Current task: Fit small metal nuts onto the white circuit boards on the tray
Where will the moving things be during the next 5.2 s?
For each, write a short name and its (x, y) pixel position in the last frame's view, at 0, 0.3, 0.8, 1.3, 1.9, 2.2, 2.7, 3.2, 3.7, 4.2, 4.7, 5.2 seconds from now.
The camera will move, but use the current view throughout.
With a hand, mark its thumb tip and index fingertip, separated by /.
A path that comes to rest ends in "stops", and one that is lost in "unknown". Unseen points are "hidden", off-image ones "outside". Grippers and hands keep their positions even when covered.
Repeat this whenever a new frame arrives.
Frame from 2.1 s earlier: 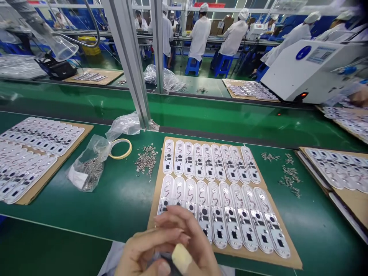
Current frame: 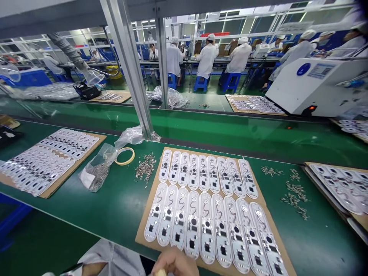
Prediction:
yellow rubber finger cot: hidden hidden hidden (141, 242) (150, 231) (153, 223) (156, 230) (150, 253) (149, 259) (145, 257) (140, 269) (149, 251)

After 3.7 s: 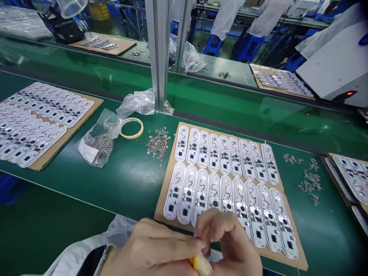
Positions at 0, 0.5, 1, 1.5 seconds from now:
yellow rubber finger cot: (194, 262) (182, 253) (177, 264) (184, 244)
left hand: (192, 273)/(210, 261) (187, 275)/(200, 244) (183, 271)/(198, 270) (174, 245)/(179, 245)
right hand: (192, 264)/(212, 245) (181, 243)/(193, 232) (177, 255)/(182, 240) (184, 245)/(188, 243)

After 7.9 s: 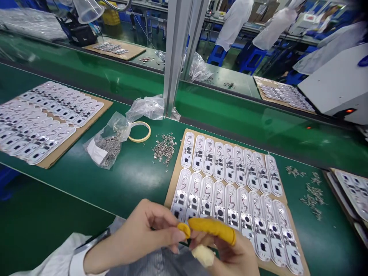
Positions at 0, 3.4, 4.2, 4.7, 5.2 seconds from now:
yellow rubber finger cot: (213, 228) hidden (222, 254) (223, 250) (233, 224)
yellow rubber finger cot: (183, 230) (189, 245) (190, 234) (190, 248) (199, 255)
left hand: (190, 237)/(188, 238) (177, 230)/(183, 234) (191, 251)/(186, 257) (186, 257)/(165, 267) outside

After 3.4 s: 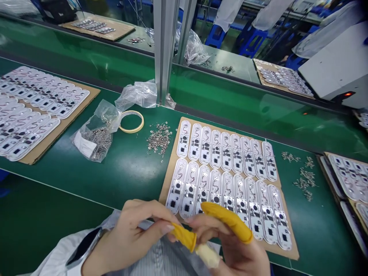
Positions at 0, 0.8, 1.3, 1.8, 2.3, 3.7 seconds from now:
yellow rubber finger cot: hidden (218, 243) (219, 236) (230, 212) (222, 212) (227, 233)
yellow rubber finger cot: (183, 236) (185, 225) (186, 237) (195, 245) (191, 237) (189, 247)
left hand: (171, 222)/(178, 225) (187, 242)/(182, 247) (181, 247)/(160, 258) outside (186, 235)/(177, 250) (187, 252)/(196, 241)

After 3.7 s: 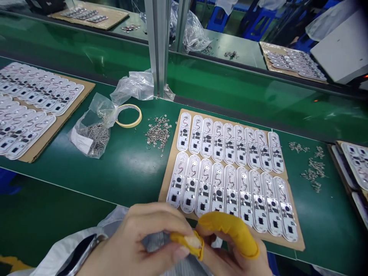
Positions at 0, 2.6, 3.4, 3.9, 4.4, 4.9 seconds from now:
yellow rubber finger cot: (230, 228) (211, 176) (259, 206) (238, 195) (222, 187) (164, 153)
yellow rubber finger cot: (189, 243) (233, 221) (221, 226) (217, 211) (213, 199) (164, 161)
left hand: (187, 249)/(196, 238) (241, 267)/(221, 247) (202, 229)/(207, 212) unknown
right hand: (193, 241)/(198, 228) (214, 194)/(187, 174) (214, 207)/(232, 185) unknown

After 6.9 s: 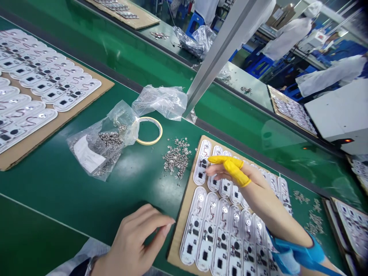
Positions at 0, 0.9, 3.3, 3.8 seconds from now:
yellow rubber finger cot: (224, 160) (187, 179) (229, 159) (226, 159)
yellow rubber finger cot: (236, 173) (186, 192) (228, 168) (225, 168)
small metal nut: hidden (178, 185) (220, 162) (218, 163)
right hand: (223, 164)/(209, 171) (183, 184)/(182, 188) (230, 163)/(225, 167) (232, 164)/(226, 170)

